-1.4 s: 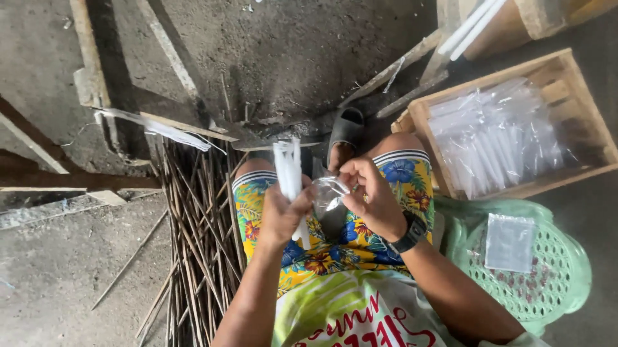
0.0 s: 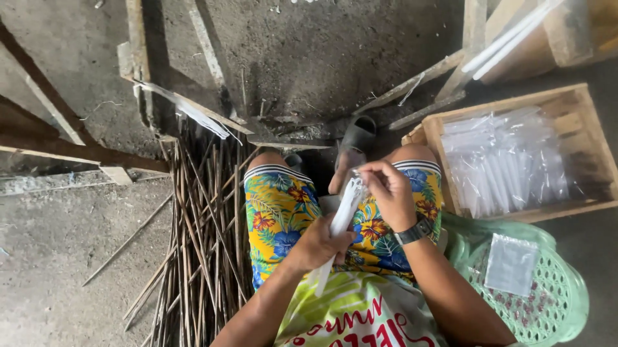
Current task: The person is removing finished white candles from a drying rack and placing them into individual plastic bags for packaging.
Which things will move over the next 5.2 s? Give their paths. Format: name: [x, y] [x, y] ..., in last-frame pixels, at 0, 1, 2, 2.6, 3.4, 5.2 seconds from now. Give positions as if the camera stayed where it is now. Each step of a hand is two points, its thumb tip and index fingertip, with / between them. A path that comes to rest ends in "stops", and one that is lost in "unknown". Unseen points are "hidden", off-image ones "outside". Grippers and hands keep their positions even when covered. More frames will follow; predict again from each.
bundle of white candles: [339, 224] [339, 235] [343, 227] [349, 177] [356, 199] hidden
clear plastic bag: [357, 180] [356, 178] [365, 161] [360, 169] [356, 197] hidden
left hand: [356, 238]/[352, 242] [352, 221]/[358, 227] [355, 211]/[360, 215] [319, 189]/[316, 186] [370, 206]/[355, 167] [336, 171]/[327, 165]
right hand: [365, 173]/[360, 171] [367, 180]/[361, 176] [355, 198]/[343, 191] [345, 182]/[336, 178] [360, 173]/[357, 168] [448, 174]/[436, 164]

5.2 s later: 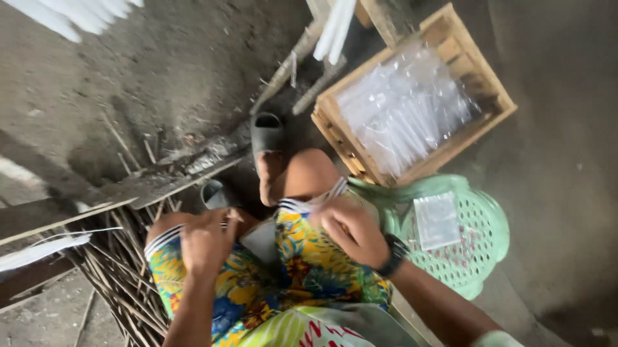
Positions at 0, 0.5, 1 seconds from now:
left hand: [237, 215]/[224, 213] [225, 234]/[214, 228] [139, 174]/[126, 169]

